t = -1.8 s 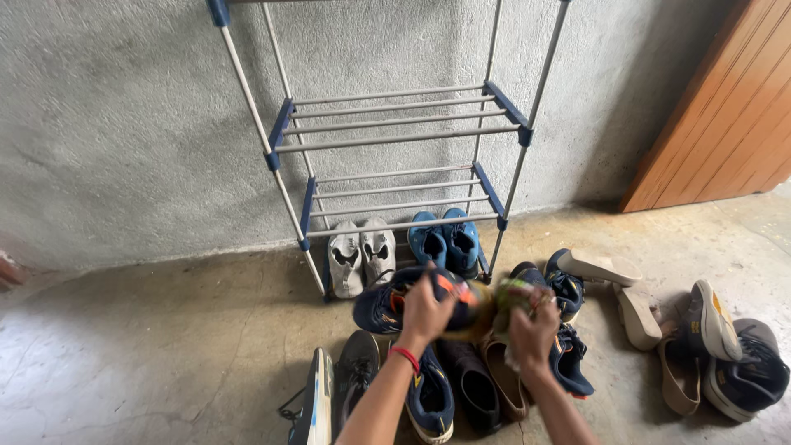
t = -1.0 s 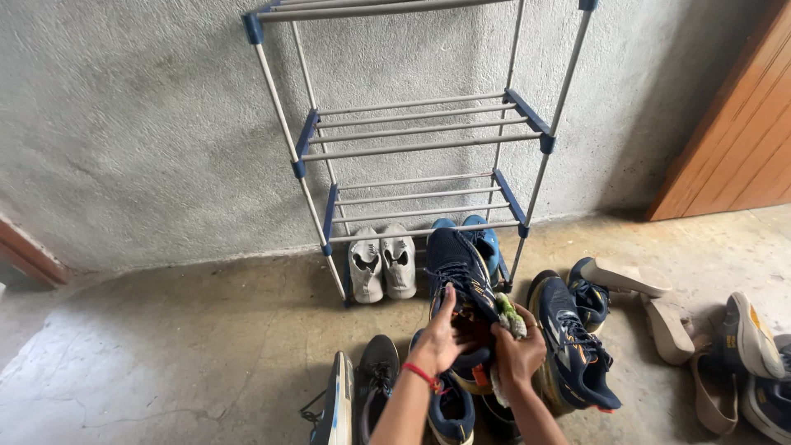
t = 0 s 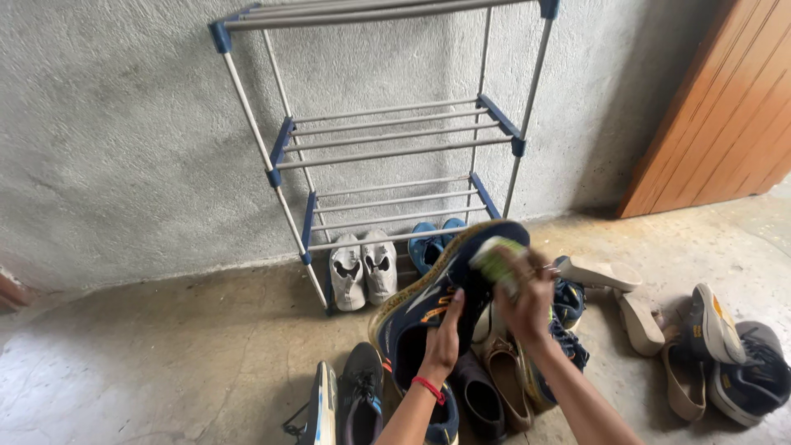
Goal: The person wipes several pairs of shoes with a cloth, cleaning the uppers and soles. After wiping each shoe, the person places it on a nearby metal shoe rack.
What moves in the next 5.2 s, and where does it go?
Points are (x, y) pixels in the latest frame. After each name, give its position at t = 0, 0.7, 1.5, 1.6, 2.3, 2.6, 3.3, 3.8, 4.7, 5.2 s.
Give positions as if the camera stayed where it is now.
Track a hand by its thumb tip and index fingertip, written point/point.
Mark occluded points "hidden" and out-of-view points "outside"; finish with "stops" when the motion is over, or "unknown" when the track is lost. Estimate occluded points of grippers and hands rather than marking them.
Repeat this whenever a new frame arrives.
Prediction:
navy running shoe with orange heel tab: (439, 297) (431, 285) (429, 282) (436, 279) (469, 212) (466, 206) (465, 196) stops
green and white cloth: (499, 263) (451, 291) (469, 375) (477, 353) (497, 256) (502, 209) (487, 214) (490, 209) (530, 286) (581, 348)
left hand: (455, 302)/(461, 291) (421, 291)/(443, 289) (411, 270)/(440, 274) (436, 259)/(452, 272) (451, 236)/(445, 233) (458, 226)/(445, 216) (454, 216)/(453, 219) (438, 227)/(434, 226) (463, 295)/(452, 286) (516, 320)/(507, 303)
right hand: (505, 277)/(500, 249) (470, 302)/(462, 277) (459, 322)/(479, 314) (465, 308)/(486, 299) (489, 224)/(505, 221) (494, 210)/(512, 202) (470, 220)/(481, 200) (474, 215)/(490, 184) (521, 298)/(525, 267) (582, 332)/(596, 324)

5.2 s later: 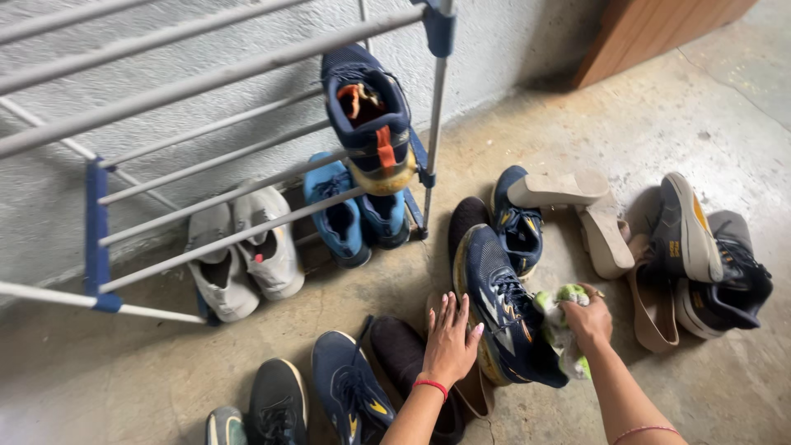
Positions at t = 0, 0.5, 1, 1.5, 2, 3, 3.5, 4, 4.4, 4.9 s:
navy running shoe with orange heel tab: (507, 309) (505, 310) (482, 313) (388, 394) (373, 407) (372, 391) (302, 414) (303, 421) (296, 428) outside
green and white cloth: (562, 324) (550, 336) (530, 332) (424, 403) (424, 397) (409, 344) (390, 413) (495, 390) (496, 380) outside
left hand: (480, 326)/(463, 295) (492, 326)/(475, 295) (461, 327)/(446, 313) (369, 407)/(373, 401) (365, 399)/(368, 420) (356, 386)/(372, 374) outside/(310, 422) outside outside outside
right hand: (564, 303)/(579, 285) (542, 344)/(544, 303) (530, 331)/(536, 309) (429, 410)/(446, 377) (418, 398)/(433, 372) (408, 356)/(418, 329) outside/(351, 440) (475, 413)/(496, 362) (497, 410)/(508, 367) outside

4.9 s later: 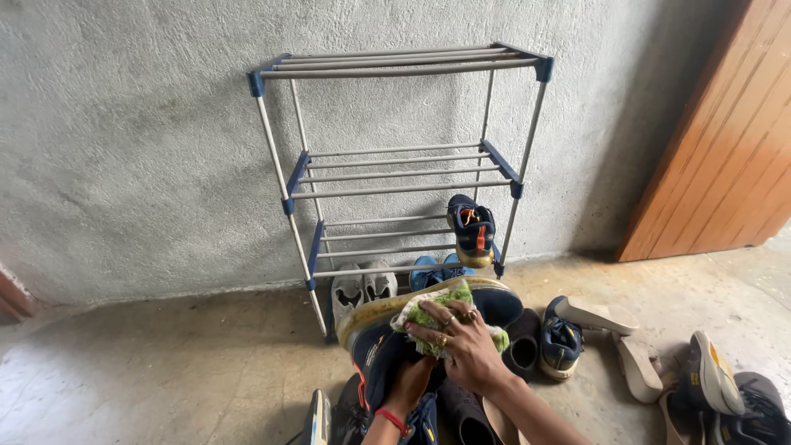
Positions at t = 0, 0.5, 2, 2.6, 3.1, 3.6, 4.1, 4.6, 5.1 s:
navy running shoe with orange heel tab: (408, 334) (407, 343) (429, 301) (429, 306) (419, 342) (411, 344) (418, 343) (412, 355) (419, 349)
green and white cloth: (438, 311) (477, 294) (459, 354) (461, 286) (448, 360) (484, 332) (480, 322) (456, 321) (500, 290)
left hand: (438, 352)/(438, 335) (439, 350)/(450, 346) (380, 322)/(406, 307) (391, 322)/(415, 305) (389, 343)/(413, 333) (417, 341)/(433, 336) (441, 358)/(451, 355) (440, 359)/(455, 352) (430, 351)/(438, 347)
right hand: (449, 350)/(410, 331) (472, 321)/(453, 291) (454, 369)/(461, 321) (464, 325)/(452, 271) (465, 385)/(435, 364) (482, 358)/(471, 335) (478, 344)/(462, 322) (456, 356)/(428, 328) (506, 324)/(488, 280)

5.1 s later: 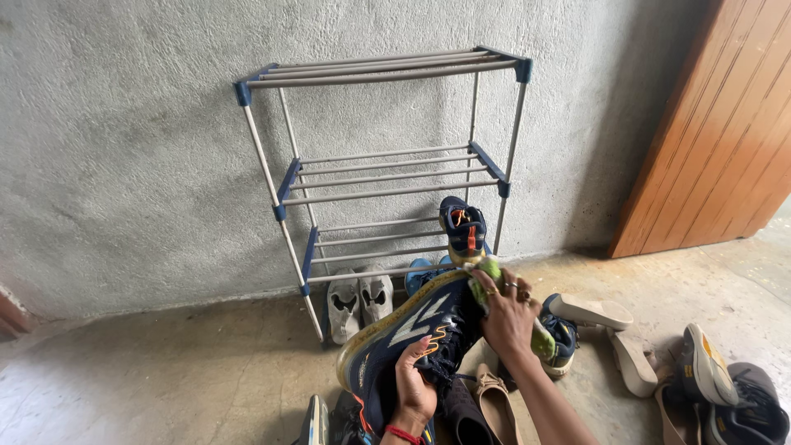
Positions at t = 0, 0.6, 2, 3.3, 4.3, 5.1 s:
navy running shoe with orange heel tab: (410, 340) (414, 320) (404, 333) (418, 324) (445, 377) (426, 376)
green and white cloth: (489, 282) (446, 347) (468, 296) (450, 328) (478, 365) (428, 348)
left hand: (422, 342)/(430, 338) (370, 323)/(392, 310) (377, 327)/(396, 321) (367, 346)/(398, 332) (464, 411)/(440, 416) (401, 337)/(411, 352)
right hand: (496, 315)/(478, 272) (438, 376)/(446, 323) (474, 321)/(466, 291) (448, 363)/(439, 307) (465, 381)/(475, 355) (433, 355)/(420, 327)

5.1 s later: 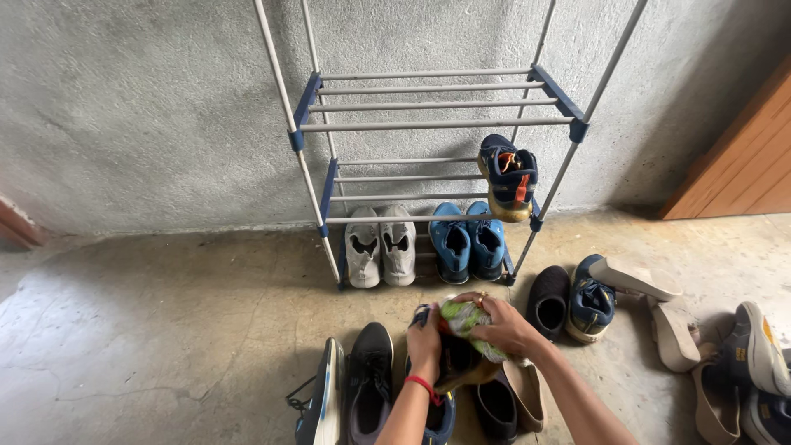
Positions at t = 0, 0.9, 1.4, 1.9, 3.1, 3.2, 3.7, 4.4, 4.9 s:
navy running shoe with orange heel tab: (460, 349) (425, 308) (434, 294) (434, 301) (443, 330) (437, 325) (455, 339) (440, 319) (453, 296)
green and white cloth: (467, 321) (438, 351) (440, 341) (452, 338) (487, 302) (467, 319) (492, 311) (477, 306) (460, 345)
left hand: (434, 303)/(443, 319) (393, 262)/(406, 274) (405, 252)/(417, 267) (404, 257)/(419, 270) (418, 297)/(425, 303) (415, 299)/(427, 306) (437, 308)/(444, 313) (418, 282)/(427, 294) (425, 262)/(435, 273)
right hand: (473, 330)/(458, 295) (439, 351)/(436, 323) (434, 351)/(432, 326) (450, 358)/(434, 330) (479, 320)/(455, 308) (466, 344)/(439, 335) (478, 311)/(462, 297) (455, 333)/(454, 302) (444, 366)/(442, 337)

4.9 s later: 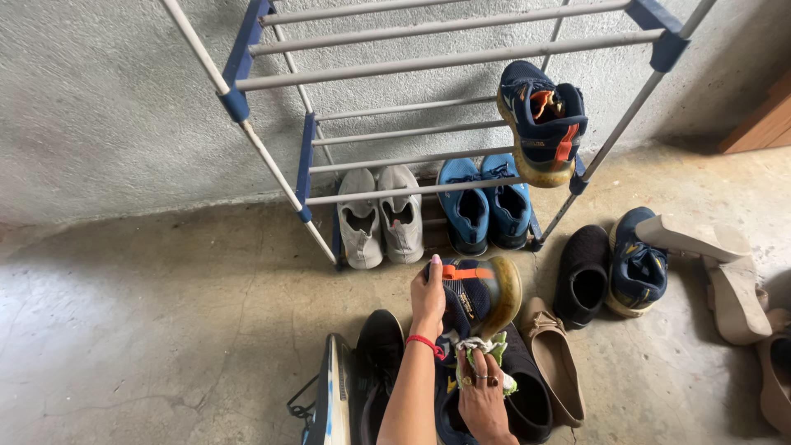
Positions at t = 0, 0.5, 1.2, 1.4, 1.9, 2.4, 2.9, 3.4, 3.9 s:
navy running shoe with orange heel tab: (472, 299) (471, 340) (445, 377) (436, 376) (428, 316) (430, 331) (444, 377) (451, 365) (461, 389)
green and white cloth: (483, 356) (563, 360) (494, 440) (477, 379) (488, 390) (510, 396) (563, 327) (541, 365) (575, 354)
left hand: (434, 256)/(447, 268) (492, 315)/(477, 299) (474, 407)/(468, 402) (441, 357)/(447, 373) (420, 325)/(449, 314) (435, 331)/(451, 328) (493, 399)/(489, 371) (492, 395)/(495, 379) (481, 399)/(488, 377)
right hand: (463, 381)/(460, 348) (576, 349)/(576, 332) (464, 377)/(478, 363) (460, 388)/(475, 359) (480, 379)/(487, 331) (518, 372)/(499, 347) (583, 331)/(565, 305) (507, 396)/(464, 383) (549, 371)/(583, 316)

